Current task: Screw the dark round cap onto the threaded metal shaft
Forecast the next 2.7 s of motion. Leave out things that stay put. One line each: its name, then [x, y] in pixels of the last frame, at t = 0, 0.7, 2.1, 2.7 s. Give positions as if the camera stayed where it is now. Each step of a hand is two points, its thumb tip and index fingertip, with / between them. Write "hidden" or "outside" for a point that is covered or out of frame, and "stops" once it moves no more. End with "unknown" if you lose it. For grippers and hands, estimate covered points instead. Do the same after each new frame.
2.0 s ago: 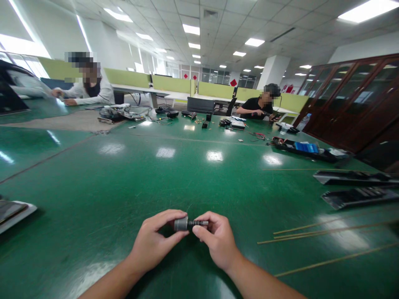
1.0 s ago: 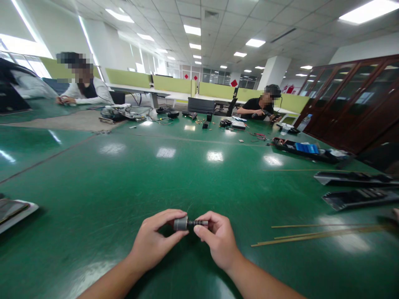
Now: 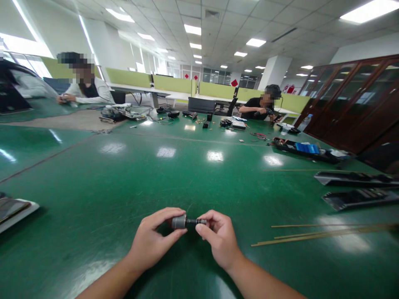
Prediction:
metal shaft with grey cylindrical body: [181, 222] [181, 221] [179, 220] [174, 213]
left hand: [183, 228]/[183, 215] [182, 227]/[182, 213] [179, 226]/[179, 212] [178, 220]/[171, 207]

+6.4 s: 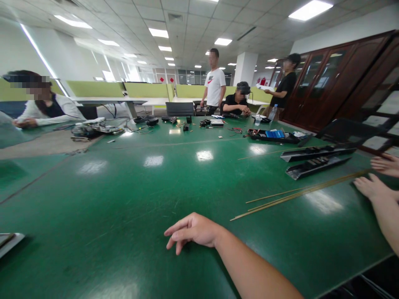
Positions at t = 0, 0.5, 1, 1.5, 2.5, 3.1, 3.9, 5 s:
metal shaft with grey cylindrical body: hidden hidden [127, 216] [176, 207] [175, 207] stops
right hand: [173, 241]/[165, 237] [172, 242]/[164, 236] [179, 219]/[178, 211] [180, 216]/[181, 203] [179, 210]/[180, 206] stops

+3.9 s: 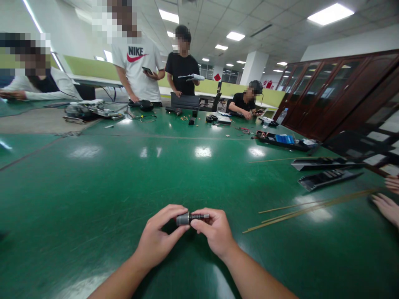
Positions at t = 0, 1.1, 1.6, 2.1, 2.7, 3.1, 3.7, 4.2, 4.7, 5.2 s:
right hand: [193, 222]/[191, 217] [192, 223]/[191, 218] [194, 221]/[192, 215] [193, 221]/[192, 216] [194, 220]/[193, 217] [195, 219]/[193, 216] [197, 217]/[196, 215] [197, 218]/[197, 214] stops

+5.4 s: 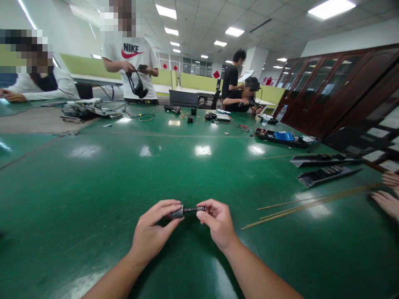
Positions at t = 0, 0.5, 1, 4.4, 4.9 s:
right hand: [198, 212]/[197, 208] [199, 211]/[198, 207] [200, 210]/[199, 205] outside/[162, 293] outside/[161, 284]

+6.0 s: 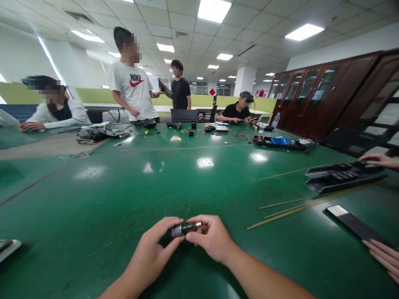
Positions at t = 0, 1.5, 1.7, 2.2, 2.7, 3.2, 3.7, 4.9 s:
left hand: [180, 236]/[182, 223] [179, 240]/[180, 226] [180, 240]/[180, 226] [180, 239]/[179, 225] [180, 239]/[179, 226] [178, 239]/[178, 225] [177, 239]/[177, 224] [175, 238]/[173, 222]

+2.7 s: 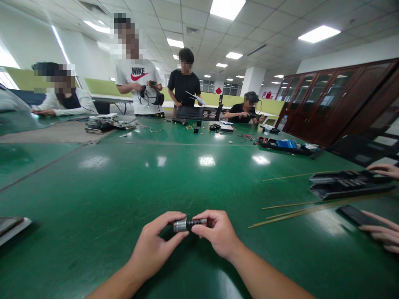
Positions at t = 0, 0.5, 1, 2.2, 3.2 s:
right hand: [192, 229]/[192, 222] [193, 229]/[193, 220] [194, 230]/[194, 219] [197, 225]/[196, 217] [198, 224]/[198, 216]

